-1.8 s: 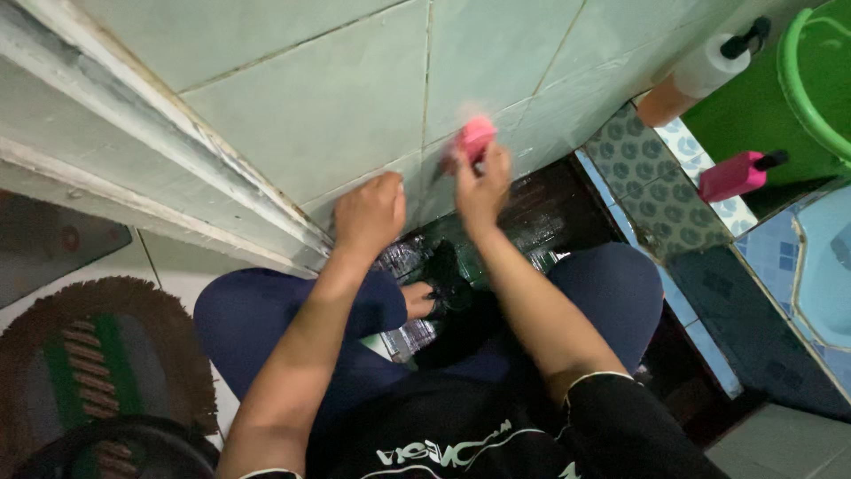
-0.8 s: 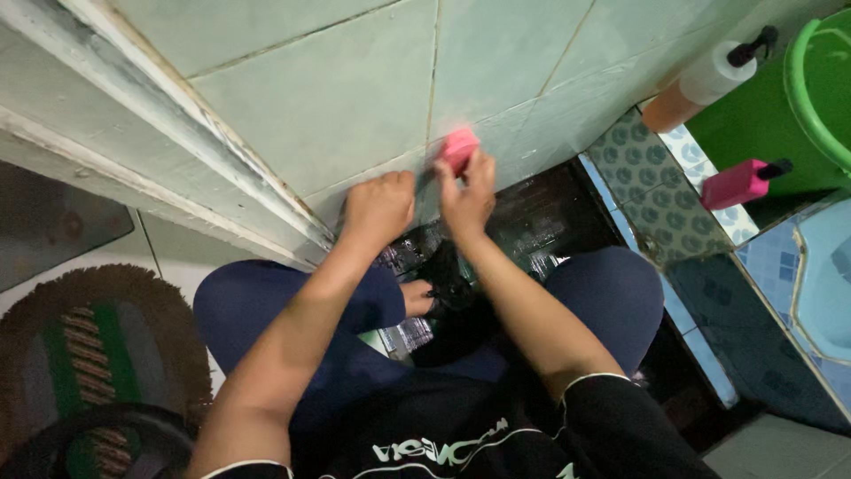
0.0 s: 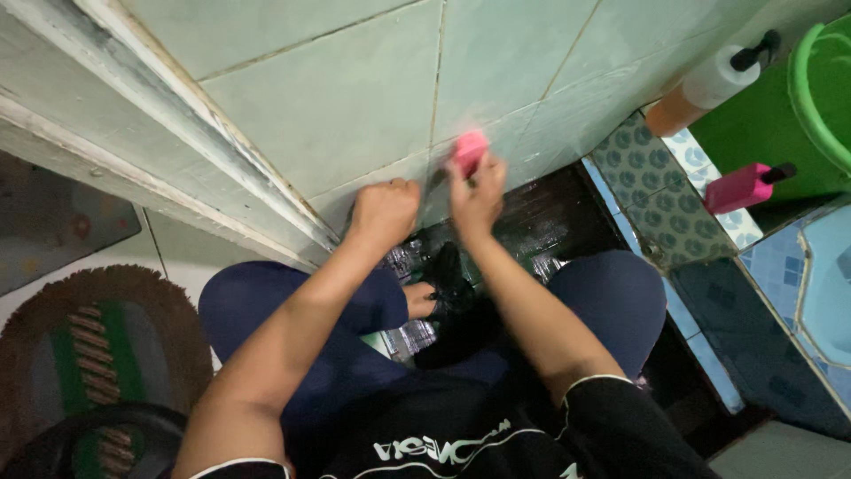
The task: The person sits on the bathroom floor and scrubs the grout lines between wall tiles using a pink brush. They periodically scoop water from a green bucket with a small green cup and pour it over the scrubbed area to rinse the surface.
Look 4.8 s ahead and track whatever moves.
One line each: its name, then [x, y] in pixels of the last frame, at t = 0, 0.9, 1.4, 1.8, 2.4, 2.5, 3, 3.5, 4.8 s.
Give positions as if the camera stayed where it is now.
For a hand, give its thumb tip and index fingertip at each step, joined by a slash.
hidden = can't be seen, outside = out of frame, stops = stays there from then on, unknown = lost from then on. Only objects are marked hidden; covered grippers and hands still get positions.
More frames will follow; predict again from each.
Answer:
pink scrub brush: [468, 150] [474, 146] [461, 161] [456, 164] [494, 152] [510, 148] [495, 158] [461, 182] [462, 197]
left hand: [407, 202]/[405, 200] [417, 190]/[413, 178] [419, 188]/[417, 167] [416, 195]/[419, 181] [415, 198]/[418, 183] [415, 199]/[420, 183] [416, 202]/[420, 184] [419, 204]/[424, 184] [422, 214]/[424, 193]
right hand: [449, 164]/[476, 152] [457, 162]/[479, 151] [452, 170]/[469, 160] [454, 166]/[463, 169] [485, 153]/[489, 154] [504, 145]/[509, 149] [488, 156]/[491, 158] [455, 183]/[458, 181] [465, 191]/[452, 204]

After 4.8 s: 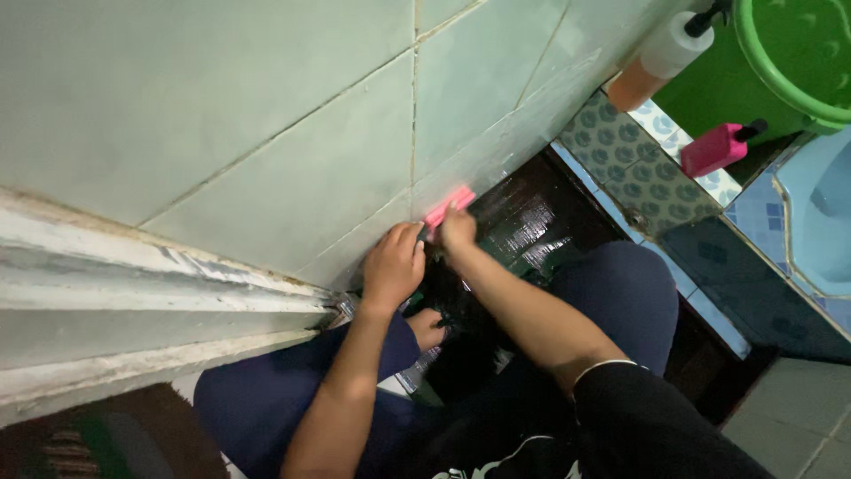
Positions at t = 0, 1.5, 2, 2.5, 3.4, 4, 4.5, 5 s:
pink scrub brush: [449, 206] [477, 184] [458, 201] [437, 216] [435, 206] [435, 205] [427, 215] [431, 207]
left hand: [421, 246]/[419, 225] [423, 257]/[415, 231] [414, 254]/[409, 240] [408, 250]/[408, 246] [408, 253]/[405, 255] [409, 251]/[408, 247] [410, 254]/[409, 246] [409, 254]/[405, 254]
right hand: [451, 200]/[441, 216] [480, 184]/[469, 187] [457, 203]/[448, 207] [436, 215]/[431, 213] [428, 218]/[437, 201] [421, 220]/[436, 199] [419, 232]/[436, 201] [419, 222]/[432, 206]

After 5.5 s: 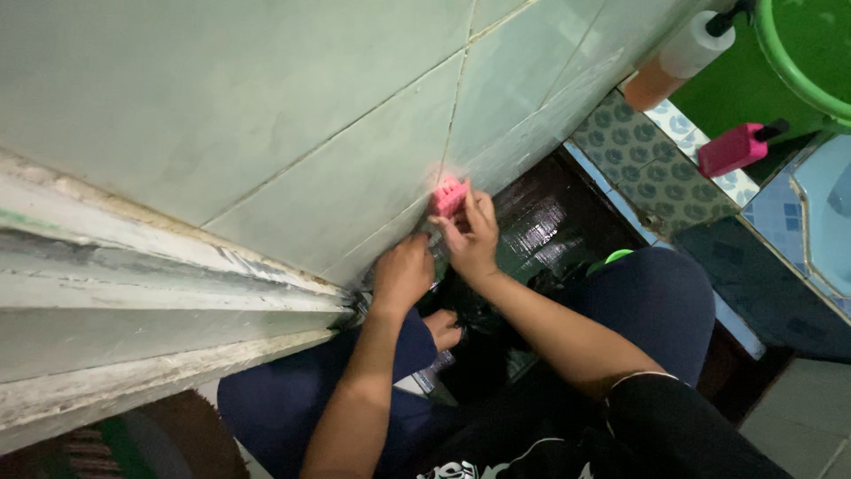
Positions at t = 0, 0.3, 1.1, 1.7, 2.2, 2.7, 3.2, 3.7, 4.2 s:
pink scrub brush: [448, 197] [452, 205] [443, 208] [491, 162] [484, 167] [476, 167] [473, 175] [466, 182] [466, 180]
left hand: [427, 251]/[427, 242] [429, 252]/[426, 244] [432, 249]/[425, 223] [430, 248]/[426, 234] [433, 251]/[434, 236] stops
right hand: [439, 221]/[464, 182] [438, 223]/[466, 185] [441, 225]/[467, 183] [467, 184]/[491, 160] [463, 188]/[481, 178] [459, 191]/[474, 173] [466, 184]/[483, 167] [460, 192]/[479, 170] [456, 195]/[472, 180]

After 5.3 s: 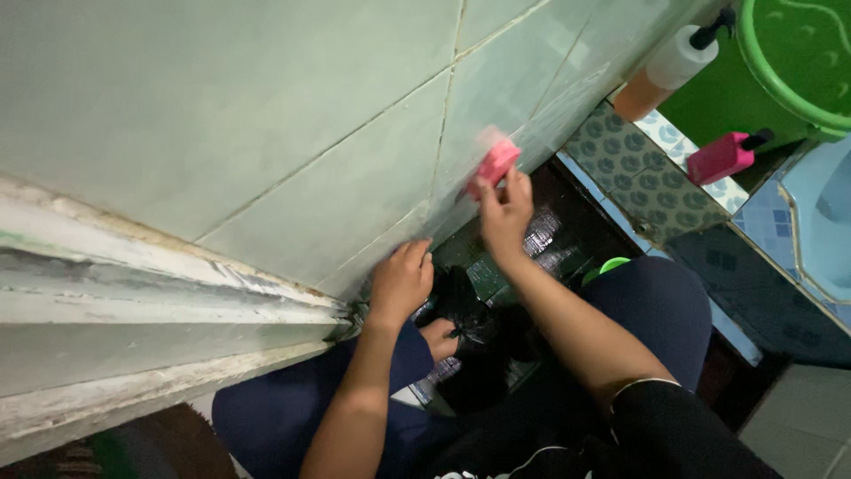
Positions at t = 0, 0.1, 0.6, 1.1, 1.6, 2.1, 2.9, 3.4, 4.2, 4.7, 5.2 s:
pink scrub brush: [493, 165] [461, 191] [443, 212] [443, 210] [455, 197] [473, 183] [473, 181] [477, 181] [438, 212] [439, 216] [447, 203]
right hand: [472, 183]/[486, 172] [446, 213]/[460, 194] [442, 227]/[458, 198] [439, 225]/[455, 198] [445, 215]/[463, 189] [459, 201]/[482, 169] [460, 197]/[487, 167] [460, 203]/[483, 170] [433, 231]/[453, 192] [435, 235]/[457, 195] [436, 226]/[462, 185]

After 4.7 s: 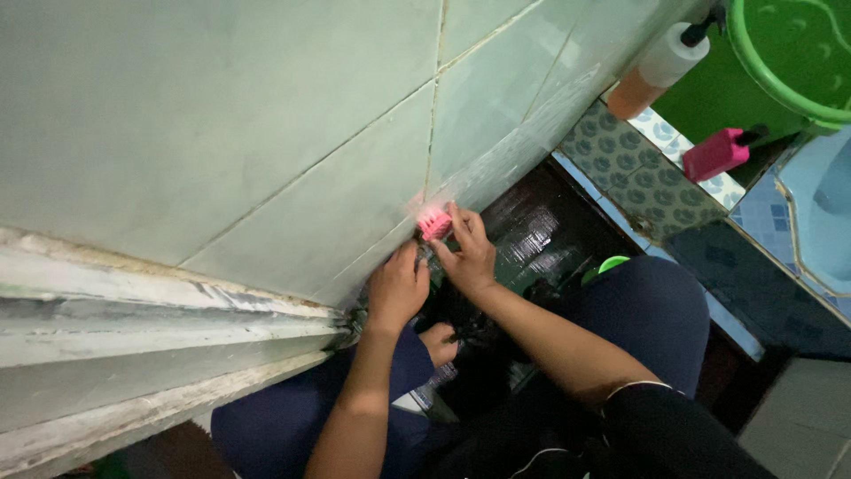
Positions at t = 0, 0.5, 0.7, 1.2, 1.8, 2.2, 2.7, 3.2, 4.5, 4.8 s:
pink scrub brush: [435, 224] [442, 210] [443, 219] [440, 221] [441, 214] [439, 224] [438, 219] [442, 214] [445, 233] [435, 245]
left hand: [425, 262]/[416, 241] [420, 258]/[417, 251] [424, 267]/[415, 262] [424, 276]/[414, 268] [427, 287]/[415, 274] [426, 290]/[414, 271] stops
right hand: [431, 242]/[452, 202] [432, 233]/[457, 192] [431, 236]/[451, 204] [425, 239]/[445, 210] [429, 238]/[450, 206] [428, 245]/[447, 219] [426, 242]/[453, 209] [431, 237]/[454, 208] [432, 247]/[447, 233] [426, 261]/[441, 241]

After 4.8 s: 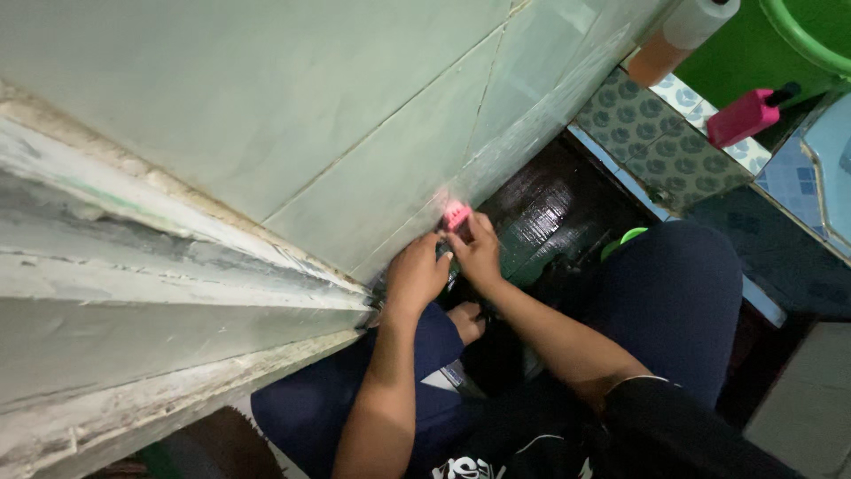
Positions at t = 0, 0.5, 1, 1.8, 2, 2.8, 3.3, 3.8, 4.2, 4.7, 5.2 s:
pink scrub brush: [456, 216] [456, 215] [456, 211] [497, 181] [458, 219] [484, 189] [484, 186] [491, 165] [497, 156] [504, 143] [506, 139]
right hand: [448, 231]/[463, 211] [446, 229]/[460, 210] [452, 230]/[469, 198] [499, 179]/[490, 184] [463, 216]/[456, 221] [493, 182]/[479, 195] [492, 177]/[473, 188] [500, 164]/[496, 155] [505, 156]/[507, 143] [509, 142]/[520, 128] [510, 137]/[529, 121]

